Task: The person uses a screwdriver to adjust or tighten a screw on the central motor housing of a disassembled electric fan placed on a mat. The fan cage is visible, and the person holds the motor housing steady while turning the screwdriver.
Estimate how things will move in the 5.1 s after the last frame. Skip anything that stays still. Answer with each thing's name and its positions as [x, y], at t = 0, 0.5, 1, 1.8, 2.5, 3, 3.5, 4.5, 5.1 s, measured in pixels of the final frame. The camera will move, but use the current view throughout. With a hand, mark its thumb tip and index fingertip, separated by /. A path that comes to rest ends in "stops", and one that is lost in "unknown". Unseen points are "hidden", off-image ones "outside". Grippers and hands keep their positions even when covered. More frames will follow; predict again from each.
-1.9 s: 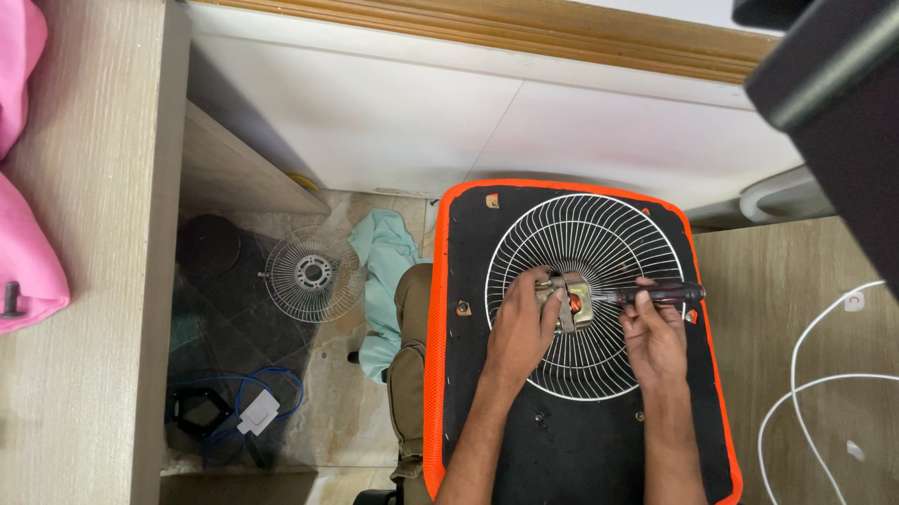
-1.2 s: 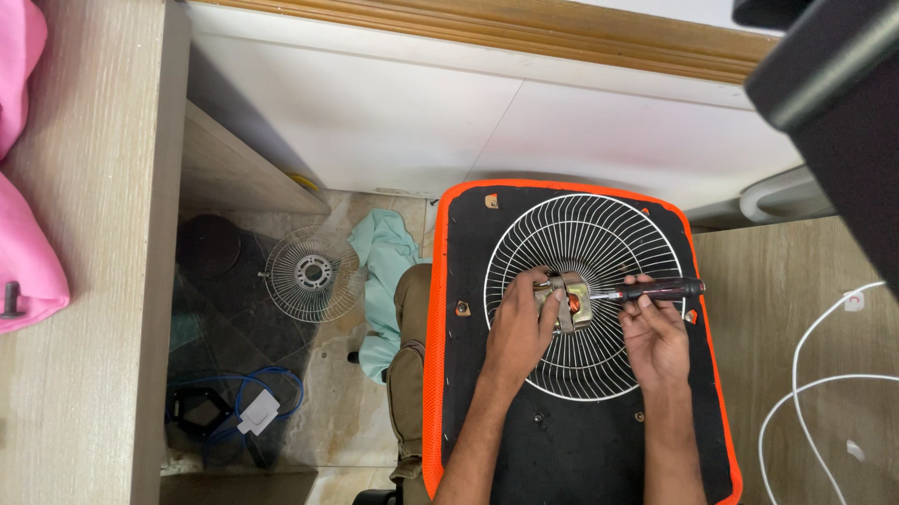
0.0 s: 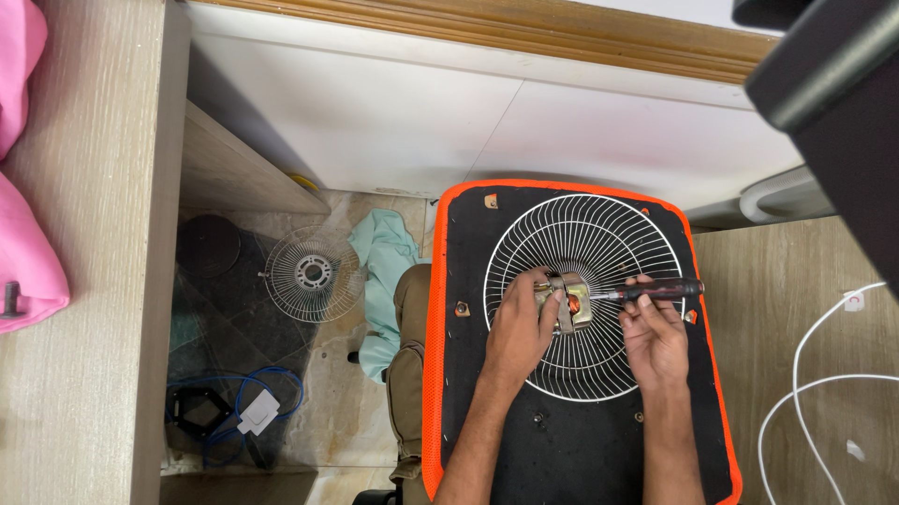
dark-handled screwdriver: [650, 292] [651, 292] [647, 295] [619, 291] [580, 306] [589, 293] [598, 293] [598, 296] [596, 300]
small metal fan motor: [566, 302] [563, 301] [558, 302] [536, 310] [490, 333] [508, 300] [509, 312] [497, 308] [501, 311]
left hand: [556, 292]/[543, 277] [554, 292]/[540, 276] [549, 292]/[535, 276] [562, 331]/[513, 284] [525, 350]/[469, 307] [538, 308]/[491, 274] [508, 303]/[492, 283] [488, 291]/[479, 281] [490, 291]/[488, 286]
right hand: [644, 299]/[643, 282] [646, 297]/[642, 280] [642, 292]/[635, 279] [607, 291]/[600, 283] [568, 305]/[561, 299] [587, 293]/[575, 286] [587, 295]/[586, 281] stops

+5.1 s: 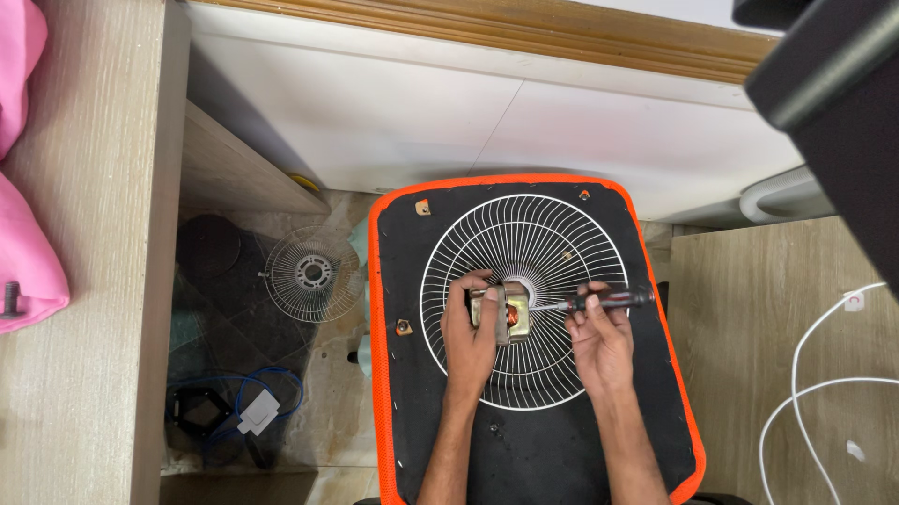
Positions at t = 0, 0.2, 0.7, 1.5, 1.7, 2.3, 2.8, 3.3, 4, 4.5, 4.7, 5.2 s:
dark-handled screwdriver: [598, 302] [599, 295] [604, 302] [601, 282] [599, 275] [598, 283] [606, 288] [610, 289] [598, 287] [599, 289] [600, 283] [604, 293]
small metal fan motor: [501, 311] [502, 312] [505, 312] [509, 295] [510, 286] [505, 297] [510, 296] stops
left hand: [490, 291]/[489, 286] [486, 289]/[490, 284] [487, 288]/[491, 281] [497, 265]/[496, 272] [503, 256]/[498, 259] [498, 280]/[490, 272] [504, 281]/[492, 266] [550, 300]/[506, 265] [537, 300]/[493, 268] stops
right hand: [592, 300]/[592, 286] [593, 301]/[594, 285] [590, 301]/[593, 284] [595, 289]/[594, 267] [594, 281]/[593, 261] [592, 290]/[594, 272] [597, 286]/[598, 272] [606, 288]/[603, 270] [594, 285]/[591, 269] stops

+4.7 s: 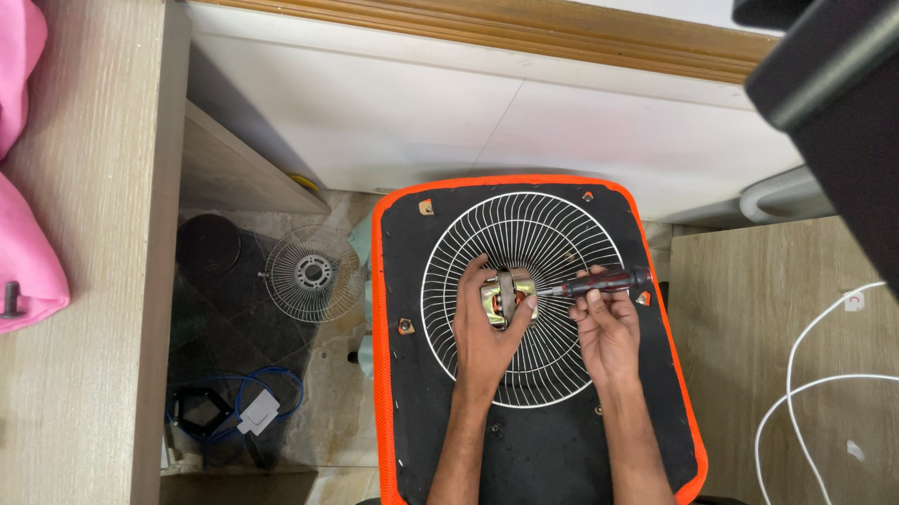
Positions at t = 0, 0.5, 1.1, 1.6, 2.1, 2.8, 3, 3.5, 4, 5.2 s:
left hand: [530, 301]/[492, 269] [535, 298]/[499, 269] [525, 294]/[500, 271] [527, 293]/[506, 271] stops

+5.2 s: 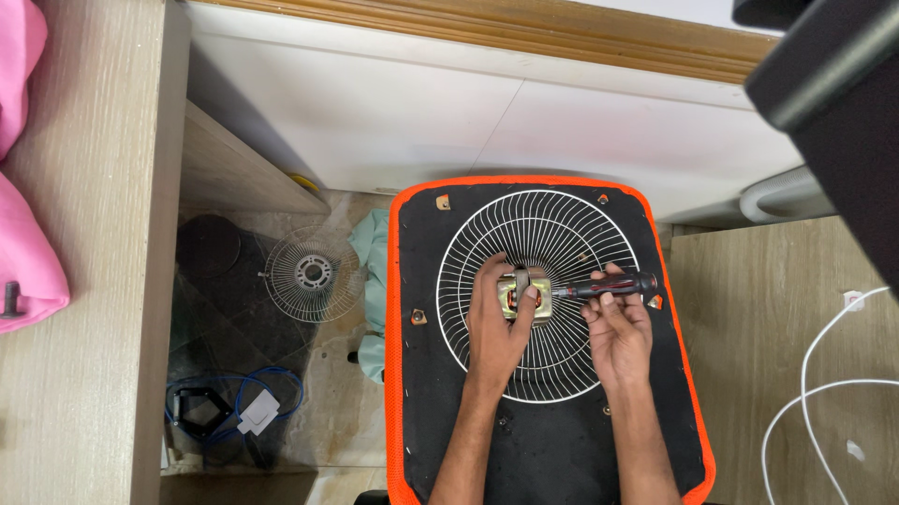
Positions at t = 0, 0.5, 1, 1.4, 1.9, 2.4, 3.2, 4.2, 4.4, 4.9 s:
dark-handled screwdriver: [605, 286] [607, 285] [608, 287] [608, 290] [608, 295] [608, 291] [611, 296] [620, 300] [629, 305] [657, 316]
left hand: [530, 288]/[509, 264] [531, 288]/[510, 269] [532, 287]/[512, 265] [535, 289]/[512, 264] [530, 284]/[512, 265] [533, 290]/[514, 265] [512, 283]/[512, 268] [506, 282]/[511, 268] [495, 278]/[506, 267] [494, 278]/[509, 271]
right hand: [607, 296]/[609, 274] [607, 295]/[610, 273] [606, 293]/[609, 272] [605, 295]/[608, 271] [606, 295]/[607, 284] [607, 296]/[608, 277] [609, 293]/[612, 280] [626, 298]/[624, 289] [646, 307]/[644, 294] [693, 319]/[672, 305]

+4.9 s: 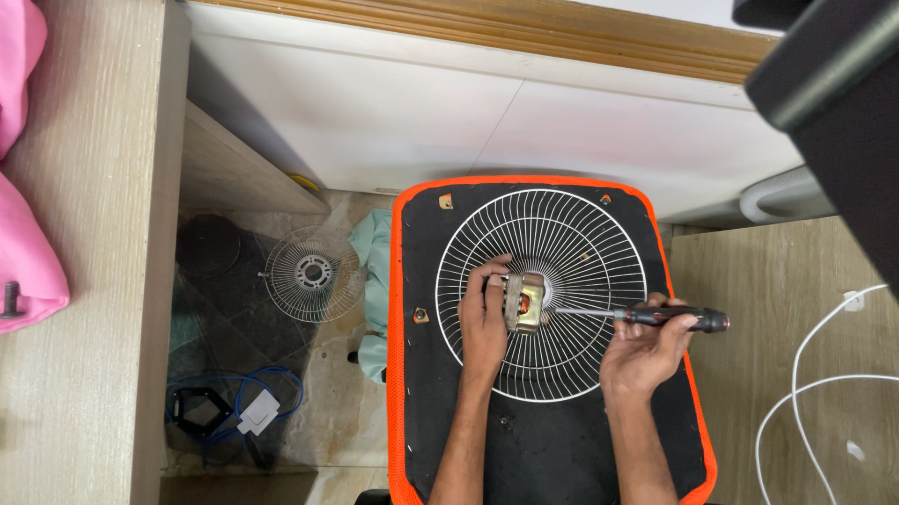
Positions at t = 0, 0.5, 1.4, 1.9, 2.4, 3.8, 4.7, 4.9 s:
dark-handled screwdriver: [657, 316] [640, 303] [635, 298] [632, 291] [614, 289] [623, 287] stops
left hand: [494, 277]/[510, 271] [517, 281]/[521, 281] [513, 279]/[519, 278] [530, 294]/[511, 281] [509, 296]/[490, 286] [519, 293]/[503, 285] stops
right hand: [694, 318]/[672, 304] [672, 303]/[655, 295] [654, 299]/[652, 285] [647, 292]/[655, 274] [625, 291]/[634, 266] [637, 290]/[638, 274] [647, 297]/[655, 268] [645, 298]/[649, 274]

